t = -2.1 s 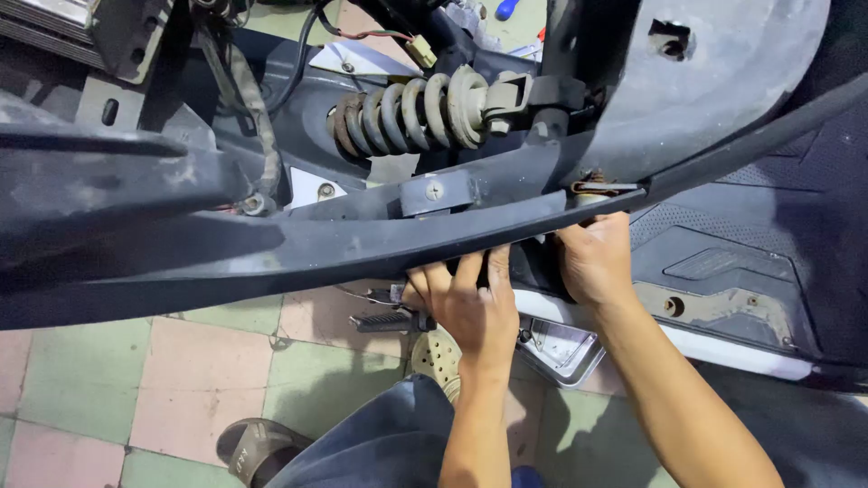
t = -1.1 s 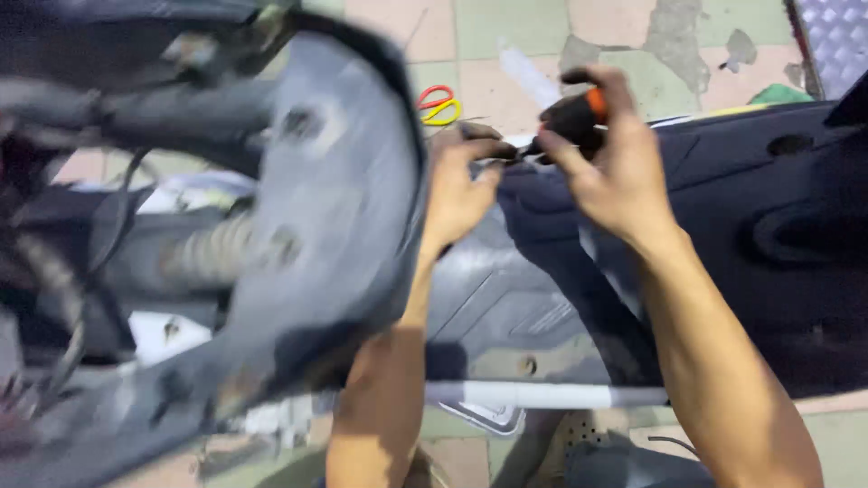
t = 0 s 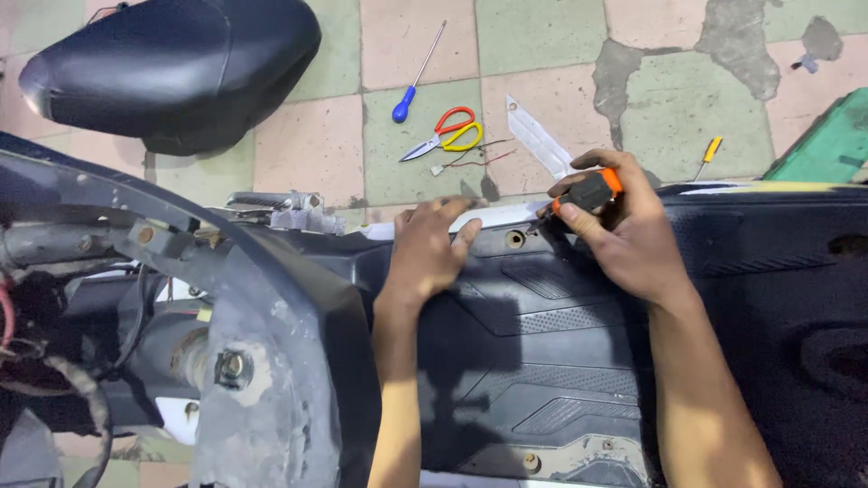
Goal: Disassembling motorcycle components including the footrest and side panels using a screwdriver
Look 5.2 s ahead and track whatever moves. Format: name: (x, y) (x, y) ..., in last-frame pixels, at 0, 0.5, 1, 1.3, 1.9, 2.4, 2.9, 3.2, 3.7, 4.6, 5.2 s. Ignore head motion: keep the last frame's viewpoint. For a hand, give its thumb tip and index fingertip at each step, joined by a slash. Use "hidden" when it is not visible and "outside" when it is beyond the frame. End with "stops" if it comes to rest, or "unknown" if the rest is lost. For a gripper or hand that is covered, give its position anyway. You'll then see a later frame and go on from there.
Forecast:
orange and black screwdriver: (583, 194) (601, 187) (533, 262) (487, 301) (481, 347) outside outside outside outside outside outside
left hand: (477, 226)/(469, 204) (547, 236)/(541, 226) (503, 300)/(493, 294) (450, 345)/(436, 330) (435, 394)/(422, 384) outside outside/(477, 485) (472, 424)/(470, 420) outside (361, 470)/(352, 439) (492, 428)/(474, 427)
right hand: (565, 205)/(581, 163) (579, 193)/(604, 152) (510, 284)/(516, 228) (469, 323)/(466, 270) (462, 373)/(473, 321) outside outside outside outside outside outside

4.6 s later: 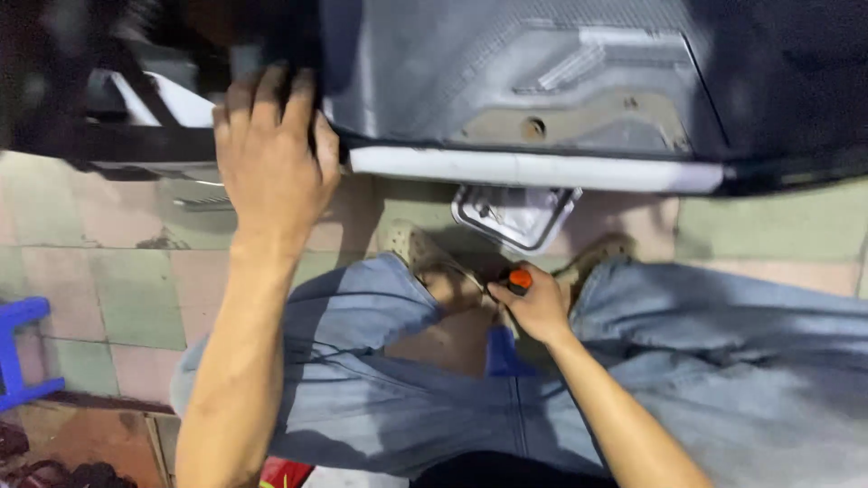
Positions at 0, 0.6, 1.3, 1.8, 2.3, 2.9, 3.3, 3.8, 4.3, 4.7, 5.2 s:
orange and black screwdriver: (515, 282) (502, 294) (504, 297) (521, 289) (515, 278) (522, 274) (510, 282) (511, 284) (511, 285) (509, 285) (549, 199)
silver metal footrest plate: hidden hidden hidden hidden hidden hidden (561, 255) (564, 122) (565, 118) stops
left hand: (324, 116)/(309, 75) (496, 213)/(478, 213) outside outside (756, 134)/(810, 100) (500, 209)/(489, 194) (512, 276)/(535, 253) (551, 174)/(567, 142) (551, 165)/(567, 140) (555, 160)/(569, 139) (575, 154)/(606, 101)
right hand: (494, 284)/(507, 278) (498, 308)/(501, 288) (505, 309)/(494, 303) (506, 297)/(512, 282) (506, 289)/(522, 264) (517, 287)/(515, 275) (500, 289)/(510, 273) (507, 298)/(514, 272) (506, 299)/(515, 272) (505, 298)/(514, 278) (531, 200)/(543, 207)

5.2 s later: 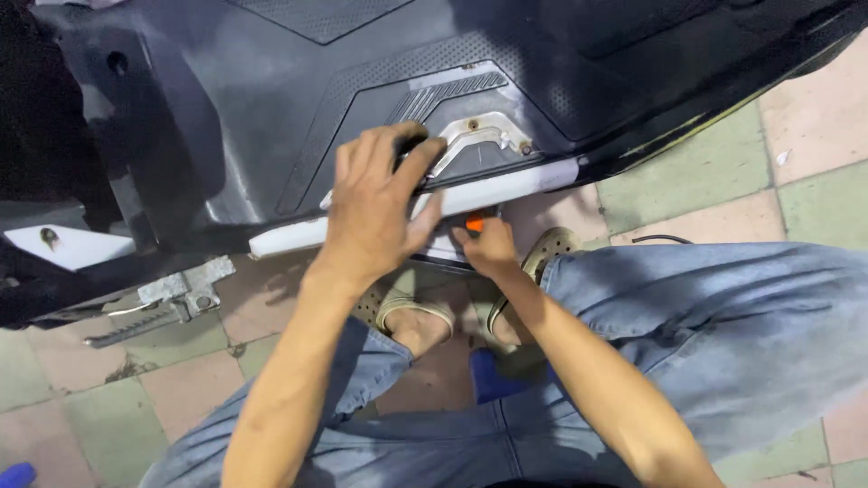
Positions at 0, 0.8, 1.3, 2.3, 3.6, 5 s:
orange and black screwdriver: (473, 225) (565, 141) (534, 147) (556, 172) (499, 261) hidden
silver metal footrest plate: (437, 157) (407, 176) (400, 182) (364, 157) (440, 147) (406, 177)
left hand: (440, 196)/(443, 146) (517, 176)/(505, 133) (496, 177)/(501, 131) (458, 102)/(468, 107) (466, 260)/(455, 251) (516, 167)/(503, 120)
right hand: (456, 231)/(472, 233) (528, 138)/(557, 109) (524, 161)/(573, 145) (558, 186)/(536, 162) (497, 273)/(505, 257) (562, 143)/(569, 126)

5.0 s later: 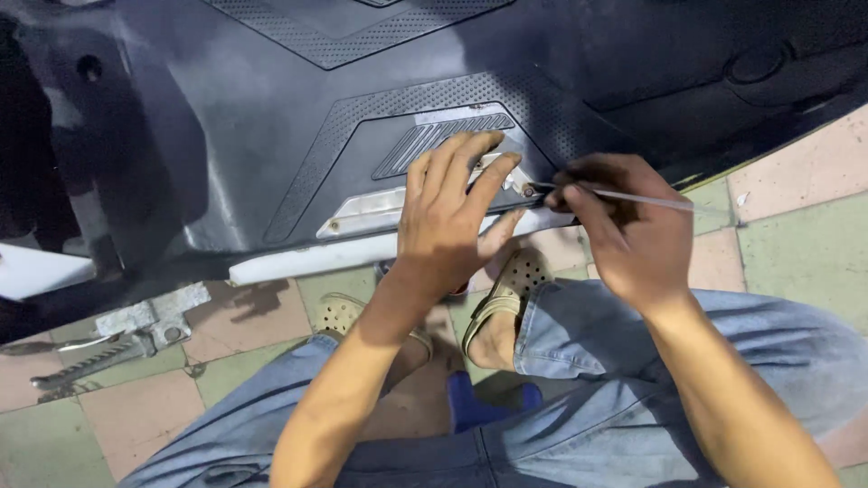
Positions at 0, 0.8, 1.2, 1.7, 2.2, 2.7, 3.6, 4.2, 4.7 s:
long thin hex key: (631, 198) (621, 222) (622, 244) (608, 254) (622, 109) (655, 165) (647, 206) (642, 231) (578, 264)
left hand: (523, 206)/(513, 159) (523, 195)/(516, 155) (520, 190)/(516, 154) (515, 186)/(515, 151) (507, 185)/(512, 156) (514, 199)/(513, 155) (526, 199)/(514, 159) (529, 195)/(513, 156) (520, 191)/(515, 151)
right hand: (569, 185)/(577, 169) (552, 193)/(542, 187) (551, 199)/(540, 194) (551, 205)/(540, 201) (538, 174)/(539, 173) (553, 175)/(548, 177) (638, 138)/(653, 150) (563, 195)/(559, 189) (540, 208)/(534, 198)

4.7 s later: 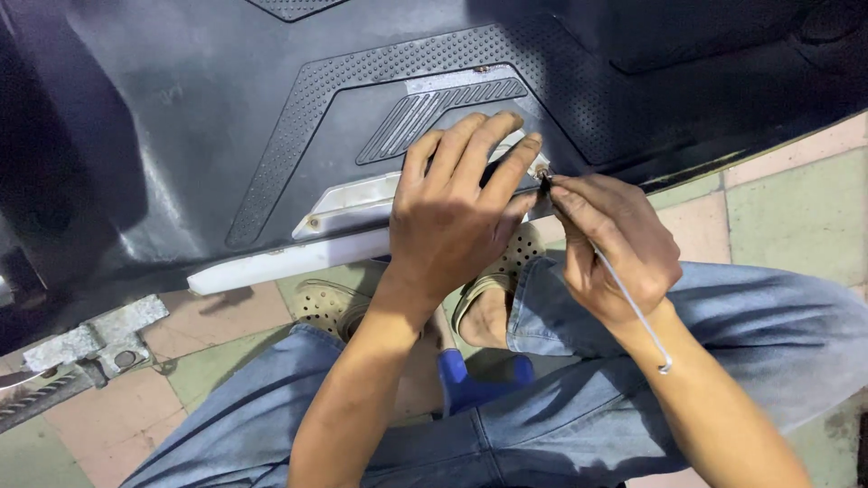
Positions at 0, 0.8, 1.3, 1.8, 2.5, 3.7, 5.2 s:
silver metal footrest plate: (389, 195) (388, 196) (388, 197) (386, 196) (387, 200) (396, 165) (365, 232)
long thin hex key: (613, 275) (671, 236) (673, 194) (664, 243) (667, 219) (755, 213) hidden
left hand: (543, 189)/(532, 136) (545, 189)/(532, 138) (524, 195)/(534, 141) (543, 184)/(535, 140) (539, 186)/(536, 144) (548, 154)/(531, 126) (410, 322)/(401, 281)
right hand: (566, 207)/(558, 194) (581, 183)/(574, 178) (585, 176)/(581, 173) (577, 185)/(573, 184) (582, 187)/(558, 181) (669, 204)/(655, 206) (421, 266)/(434, 254)

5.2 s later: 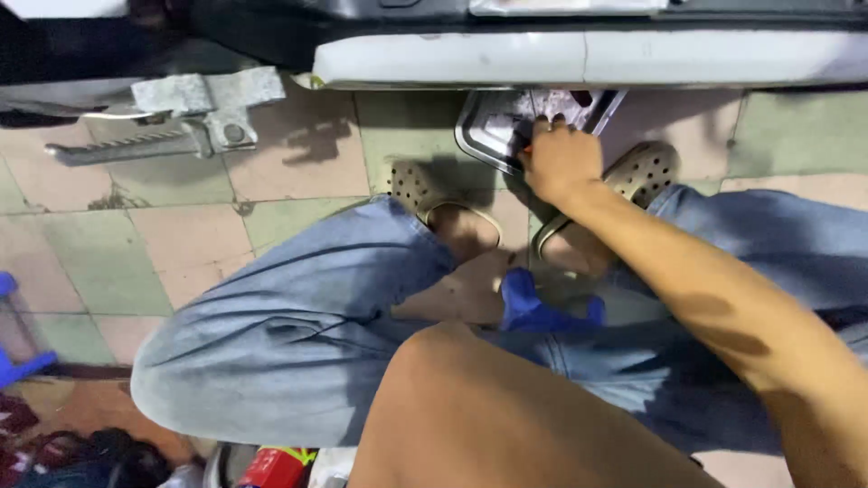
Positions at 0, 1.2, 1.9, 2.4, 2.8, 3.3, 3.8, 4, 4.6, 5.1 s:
silver metal footrest plate: (570, 5) outside outside outside outside outside outside outside outside outside
left hand: (573, 167)/(594, 98) outside outside outside outside outside outside outside outside outside
right hand: (537, 146)/(556, 136) outside outside outside outside outside outside outside outside outside

